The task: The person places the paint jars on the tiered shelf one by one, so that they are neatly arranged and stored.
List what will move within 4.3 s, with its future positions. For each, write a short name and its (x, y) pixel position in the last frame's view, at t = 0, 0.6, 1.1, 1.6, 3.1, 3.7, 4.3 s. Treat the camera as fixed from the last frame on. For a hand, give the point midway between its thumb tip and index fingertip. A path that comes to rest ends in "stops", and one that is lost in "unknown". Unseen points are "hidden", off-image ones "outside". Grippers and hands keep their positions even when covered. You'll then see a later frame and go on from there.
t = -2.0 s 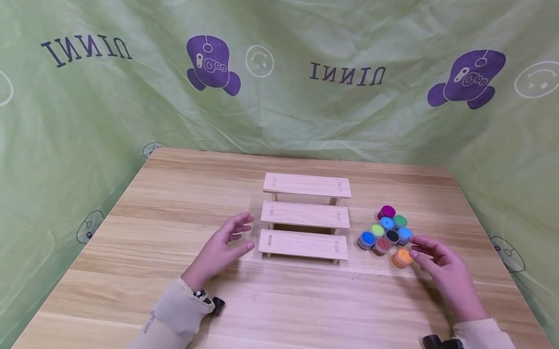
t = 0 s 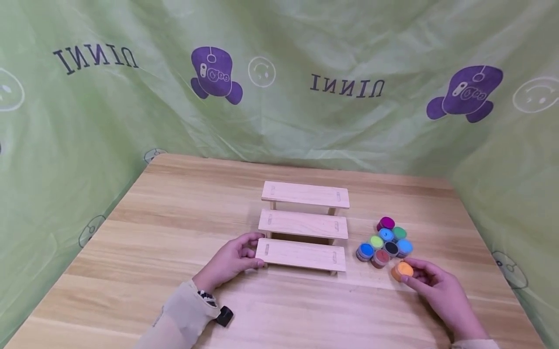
orange paint jar: (403, 271) (410, 267) (408, 263) (398, 251) (367, 222) (351, 212) (335, 204)
right hand: (405, 269) (413, 264) (411, 259) (402, 248) (368, 220) (352, 210) (336, 202)

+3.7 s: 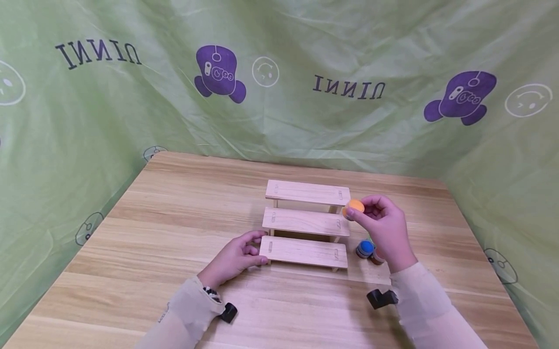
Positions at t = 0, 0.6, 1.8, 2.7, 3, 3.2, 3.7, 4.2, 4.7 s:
orange paint jar: (354, 209) (338, 202) (310, 191) (288, 185) (284, 184) stops
right hand: (355, 208) (338, 200) (309, 190) (287, 184) (282, 183) (281, 183) (278, 183) (277, 184) (280, 180)

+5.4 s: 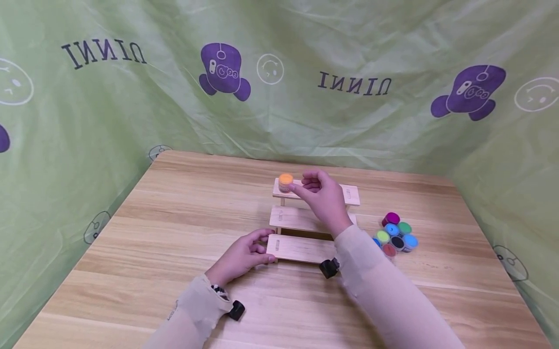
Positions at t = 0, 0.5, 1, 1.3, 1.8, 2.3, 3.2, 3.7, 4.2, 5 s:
right hand: (296, 181) (306, 188) (317, 197) (323, 209) (343, 219) (371, 224) (406, 231) (413, 232) (421, 233) (415, 239)

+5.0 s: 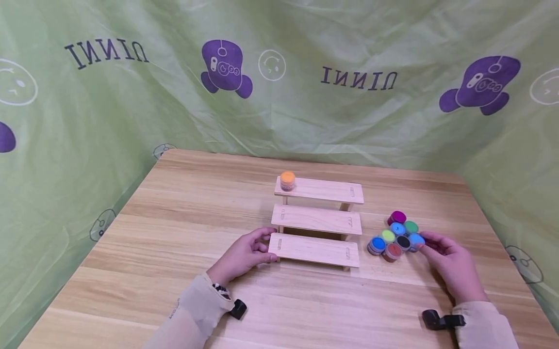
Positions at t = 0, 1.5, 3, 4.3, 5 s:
light blue paint jar: (416, 242) (424, 243) (426, 231) (375, 206) (354, 194)
right hand: (421, 239) (427, 241) (429, 229) (378, 206) (355, 193)

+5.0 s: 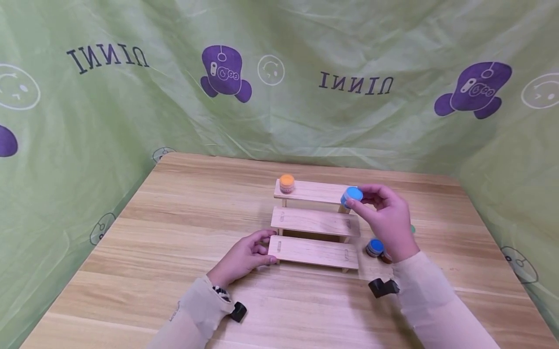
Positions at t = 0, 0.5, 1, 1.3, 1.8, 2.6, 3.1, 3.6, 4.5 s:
light blue paint jar: (352, 197) (336, 194) (328, 192) (325, 189) (321, 187) stops
right hand: (354, 195) (338, 192) (326, 188) (323, 186) (319, 185) (318, 185) (320, 185) (338, 190) (379, 202)

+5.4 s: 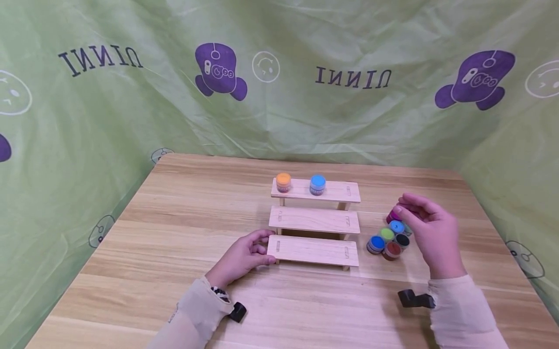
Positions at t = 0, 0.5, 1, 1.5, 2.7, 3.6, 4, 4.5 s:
right hand: (400, 203) (407, 205) (413, 209) (415, 215) (412, 223) (420, 222) stops

